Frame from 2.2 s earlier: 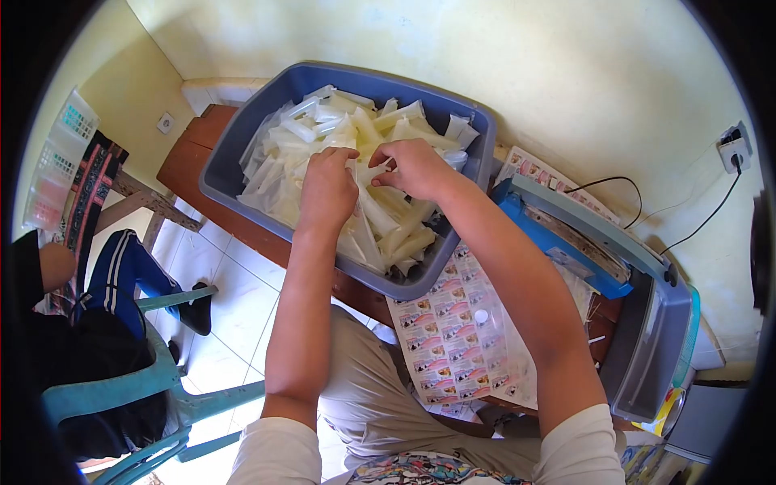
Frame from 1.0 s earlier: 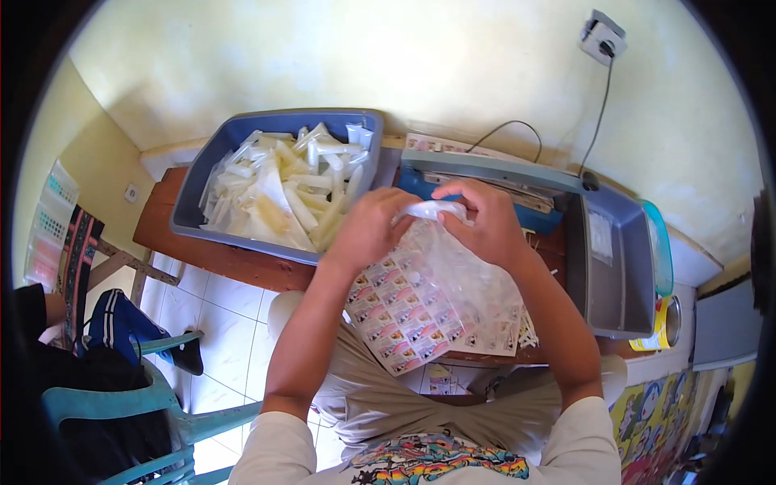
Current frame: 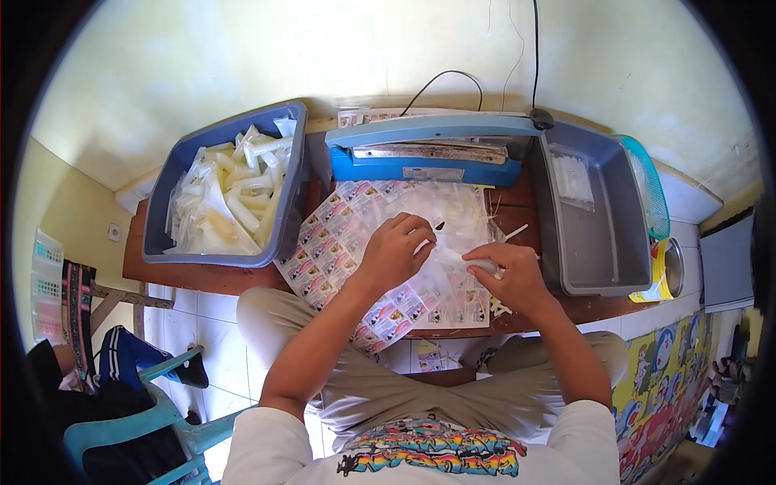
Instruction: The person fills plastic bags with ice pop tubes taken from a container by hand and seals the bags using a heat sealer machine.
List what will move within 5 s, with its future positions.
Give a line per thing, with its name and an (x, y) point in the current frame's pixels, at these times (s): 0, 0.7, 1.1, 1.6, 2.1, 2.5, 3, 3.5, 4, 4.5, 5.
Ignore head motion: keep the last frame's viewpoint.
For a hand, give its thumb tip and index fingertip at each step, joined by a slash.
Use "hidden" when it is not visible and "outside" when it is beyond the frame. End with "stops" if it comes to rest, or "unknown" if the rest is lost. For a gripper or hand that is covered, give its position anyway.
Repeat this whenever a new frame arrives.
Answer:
clear plastic bag: (446, 245) (450, 248) (445, 244) (447, 246) (448, 245) (447, 242) (416, 243) stops
pale ice pop tube: (473, 263) (468, 255) (451, 256) (449, 236) hidden hidden hidden hidden hidden hidden hidden
pale ice pop tube: hidden hidden hidden hidden hidden hidden hidden hidden hidden (245, 185) (231, 166)
left hand: (430, 246)/(431, 241) (436, 266)/(439, 251) (426, 264)/(430, 236) (423, 264)/(432, 239) (424, 262)/(433, 240) (434, 258)/(436, 228) (391, 227)/(383, 203) (240, 187)/(238, 175) (225, 197)/(225, 181) (229, 201)/(228, 183) (223, 182)/(220, 162)
right hand: (472, 271)/(469, 257) (463, 250)/(468, 241) (453, 278)/(453, 248) (458, 257)/(457, 225) (466, 244)/(462, 229) (465, 250)/(461, 222) (441, 249)/(440, 210) (264, 181)/(263, 153) (247, 186)/(241, 172) (255, 191)/(247, 174) (237, 177)/(231, 156)

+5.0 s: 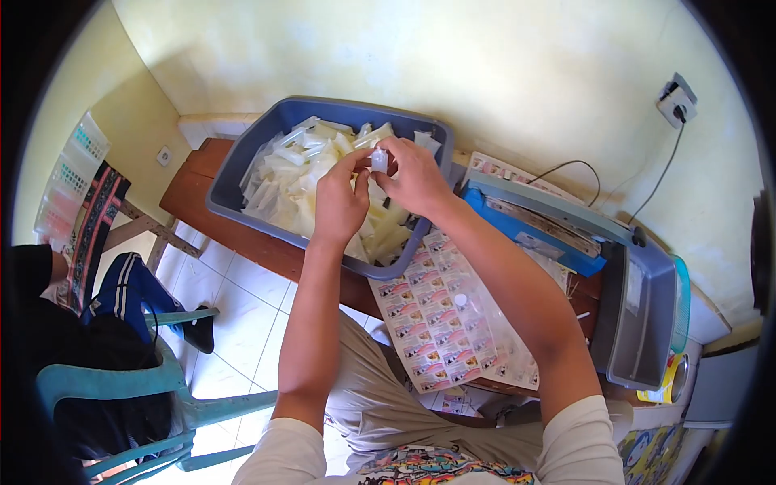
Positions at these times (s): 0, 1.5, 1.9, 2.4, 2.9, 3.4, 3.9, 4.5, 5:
clear plastic bag: (515, 321) (549, 311) (544, 308) (539, 306) (537, 307) (539, 291) stops
pale ice pop tube: (378, 160) (561, 323) (548, 318) (548, 306) hidden hidden hidden hidden hidden
left hand: (364, 173)/(368, 150) (540, 304)/(545, 300) (536, 314)/(540, 307) (514, 314)/(530, 291) (517, 319)/(531, 293) (547, 298)/(547, 292) (528, 267)/(531, 253) (374, 164)/(380, 155) (363, 171)/(369, 163)
right hand: (377, 174)/(381, 150) (554, 325)/(566, 318) (545, 320)/(555, 315) (544, 328)/(557, 304) (549, 317)/(556, 299) (561, 322)/(573, 297) (560, 308)/(575, 279) (406, 172)/(411, 143) (396, 165)/(398, 154)

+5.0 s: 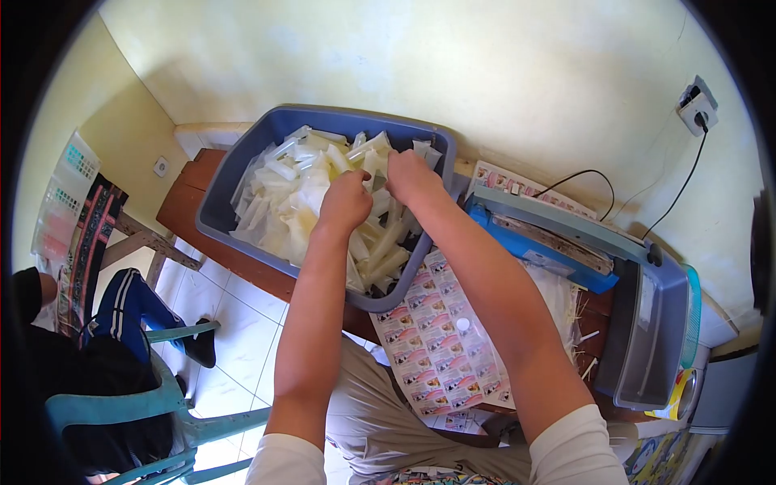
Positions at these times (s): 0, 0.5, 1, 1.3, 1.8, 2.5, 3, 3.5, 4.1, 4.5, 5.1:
clear plastic bag: (548, 303) (548, 303) (548, 303) (548, 303) (551, 331) (551, 333) (543, 327) (540, 327) (537, 327) (541, 331) (533, 334)
pale ice pop tube: (381, 182) (389, 169) (505, 249) (561, 318) (570, 351) (559, 346) (537, 344) (534, 340) (547, 319) hidden hidden
left hand: (356, 187)/(364, 177) (364, 188)/(368, 166) (482, 253)/(484, 222) (541, 326)/(551, 298) (529, 345)/(548, 326) (548, 340)/(547, 336) (521, 339)/(532, 326) (515, 335)/(528, 325) (510, 328)/(526, 319) (521, 335)/(538, 318) (542, 316)/(547, 300)
right hand: (393, 179)/(395, 167) (385, 176)/(390, 158) (508, 263)/(514, 245) (555, 325)/(563, 308) (569, 356)/(577, 342) (549, 345)/(563, 335) (529, 355)/(544, 332) (526, 353)/(542, 334) (535, 333)/(555, 307) (541, 338)/(561, 311) (558, 347)/(588, 311)

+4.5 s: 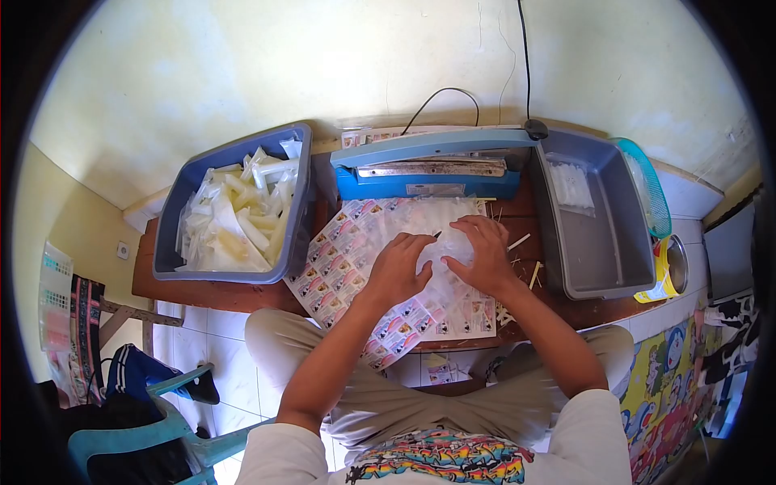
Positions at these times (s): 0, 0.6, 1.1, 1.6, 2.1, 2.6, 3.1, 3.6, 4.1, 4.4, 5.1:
clear plastic bag: (446, 252) (417, 253) (417, 253) (417, 253) (417, 253) (417, 253) (417, 253) (417, 253) (452, 250) (449, 246) (447, 245)
pale ice pop tube: hidden hidden hidden hidden (272, 190) (273, 195) (258, 182) (414, 242) (466, 268) (460, 269) (437, 265)
left hand: (425, 263)/(432, 241) (404, 231)/(402, 215) (279, 191)/(274, 177) (250, 196)/(254, 183) (258, 209)/(264, 192) (258, 204)/(263, 189) (243, 199)/(239, 180) (381, 249)/(388, 218) (432, 265)/(437, 245) (432, 252)/(433, 245) (426, 271)/(422, 256)
right hand: (450, 259)/(456, 225) (444, 256)/(451, 207) (315, 212)/(308, 173) (271, 175)/(263, 167) (285, 181)/(288, 180) (290, 191)/(289, 181) (265, 191)/(268, 176) (414, 255)/(411, 228) (468, 280)/(469, 257) (455, 279)/(459, 261) (435, 281)/(435, 253)

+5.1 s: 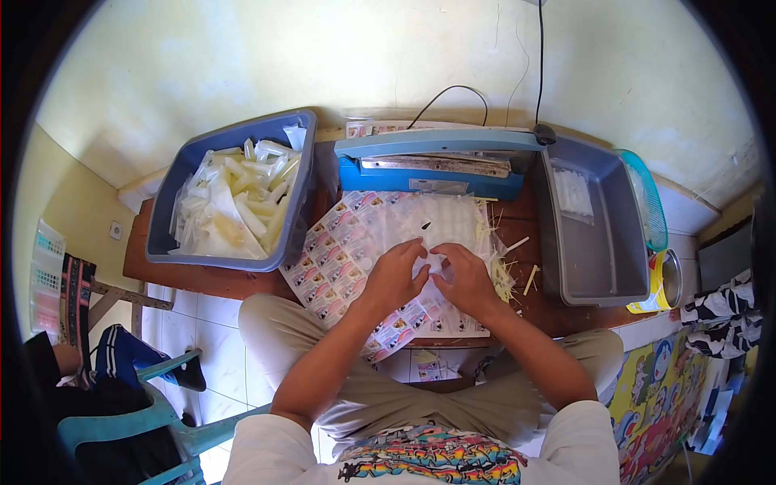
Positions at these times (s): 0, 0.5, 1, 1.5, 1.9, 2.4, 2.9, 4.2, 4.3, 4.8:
pale ice pop tube: (436, 262) (444, 242) hidden hidden hidden hidden hidden hidden hidden hidden
pale ice pop tube: hidden hidden hidden hidden hidden hidden (270, 169) (395, 201) (426, 221) (457, 257)
left hand: (425, 267)/(422, 253) (425, 264)/(423, 259) (424, 264)/(422, 259) (419, 251)/(420, 236) (346, 223)/(340, 205) (253, 164)/(248, 155) (258, 188)/(259, 172) (382, 225)/(371, 190) (406, 247)/(401, 209) (420, 254)/(420, 244)
right hand: (433, 278)/(435, 250) (441, 265)/(448, 231) (438, 256)/(444, 226) (434, 260)/(443, 212) (391, 244)/(380, 199) (270, 156)/(262, 137) (284, 169)/(279, 159) (399, 210)/(399, 190) (429, 229)/(429, 208) (461, 268)/(463, 252)

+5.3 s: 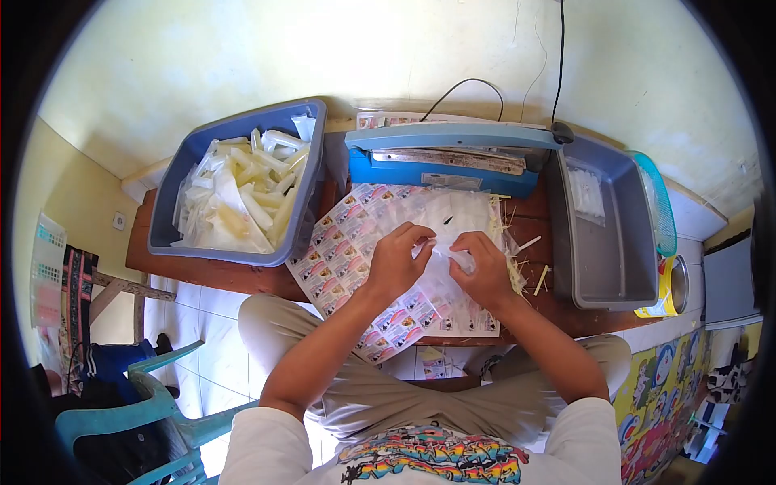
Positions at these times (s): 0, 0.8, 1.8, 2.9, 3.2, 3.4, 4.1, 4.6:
pale ice pop tube: (461, 258) (447, 246) hidden hidden hidden hidden hidden hidden
pale ice pop tube: (301, 125) (301, 125) (301, 125) (297, 124) (295, 132) (294, 131) (333, 130) (441, 215)
left hand: (431, 245)/(431, 234) (419, 260)/(430, 247) (416, 232)/(422, 219) (278, 134)/(274, 124) (277, 136)/(275, 127) (275, 138)/(277, 128) (322, 134)/(318, 116) (435, 226)/(423, 206)
right hand: (451, 261)/(456, 249) (437, 258)/(445, 230) (453, 250)/(452, 223) (292, 129)/(288, 113) (301, 123)/(298, 120) (297, 129)/(294, 122) (324, 121)/(333, 100) (441, 243)/(444, 195)

